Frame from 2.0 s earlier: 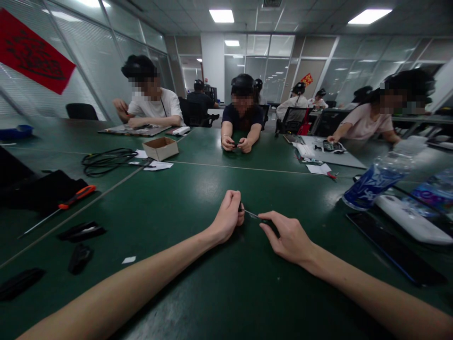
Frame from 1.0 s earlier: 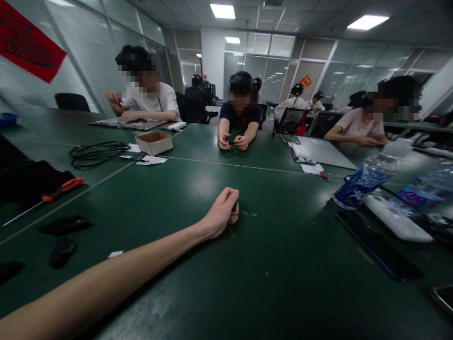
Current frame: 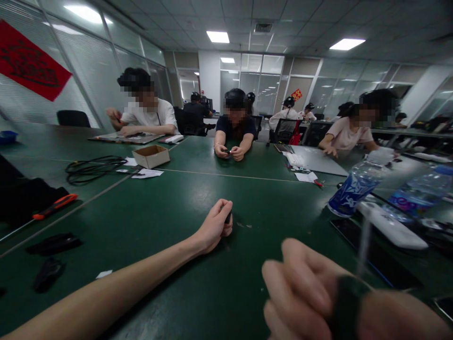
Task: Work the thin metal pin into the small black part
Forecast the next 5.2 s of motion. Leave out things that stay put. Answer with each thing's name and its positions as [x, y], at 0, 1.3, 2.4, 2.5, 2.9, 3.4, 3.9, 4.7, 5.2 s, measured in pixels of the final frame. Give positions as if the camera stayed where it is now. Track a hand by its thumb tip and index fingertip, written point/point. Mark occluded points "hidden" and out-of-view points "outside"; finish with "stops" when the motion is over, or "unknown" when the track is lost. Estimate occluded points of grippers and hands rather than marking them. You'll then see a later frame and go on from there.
small screwdriver with dark green handle and thin metal shaft: hidden [256, 225] [253, 225] [254, 227] [256, 233] [254, 241] [253, 228] [254, 229] [257, 235]
small black plastic part: [229, 217] [226, 215] [226, 218] [227, 219] [227, 227] [224, 231] [224, 220] [227, 221] [226, 229]
left hand: [231, 203]/[231, 211] [228, 202]/[231, 209] [229, 204]/[232, 212] [230, 205]/[232, 213] [234, 211]/[235, 222] [238, 221]/[236, 228] [232, 206]/[232, 214] [230, 206]/[233, 215] [235, 215]/[235, 225]

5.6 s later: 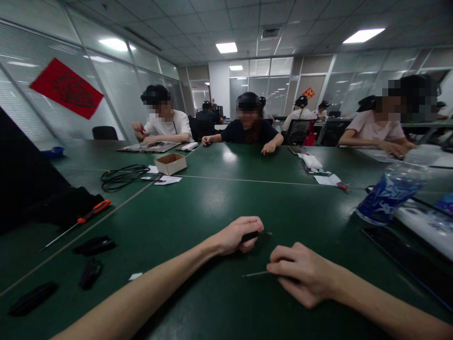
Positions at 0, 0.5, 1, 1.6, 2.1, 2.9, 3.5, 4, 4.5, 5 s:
small screwdriver with dark green handle and thin metal shaft: [272, 273] [275, 234] [275, 235] [279, 246] [276, 240] [276, 237] [280, 249] [280, 250] [277, 240] [279, 235]
small black plastic part: [249, 236] [246, 225] [248, 225] [245, 236] [246, 225] [249, 228] [245, 240] [243, 241] [247, 230] [252, 228]
left hand: [260, 222]/[259, 231] [251, 210]/[254, 218] [252, 211]/[253, 220] [258, 223]/[256, 234] [252, 211]/[255, 220] [253, 212]/[254, 222] [259, 227]/[256, 237] [261, 229]/[256, 239] [256, 216]/[256, 224] [256, 214]/[254, 222]
right hand: [284, 271]/[270, 265] [278, 241]/[273, 234] [278, 242]/[272, 234] [281, 253]/[274, 246] [278, 247]/[273, 238] [278, 244]/[272, 236] [283, 257]/[275, 249] [281, 257]/[273, 249] [279, 247]/[271, 238] [280, 243]/[275, 236]

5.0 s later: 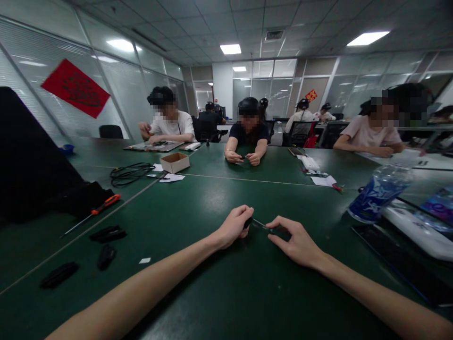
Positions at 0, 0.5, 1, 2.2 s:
small screwdriver with dark green handle and thin metal shaft: [272, 229] [284, 214] [282, 225] [270, 242]
small black plastic part: [248, 222] [240, 217] [240, 217] [238, 226]
right hand: [273, 236]/[269, 229] [283, 220]/[282, 215] [281, 232]/[277, 225] [277, 250]/[269, 240]

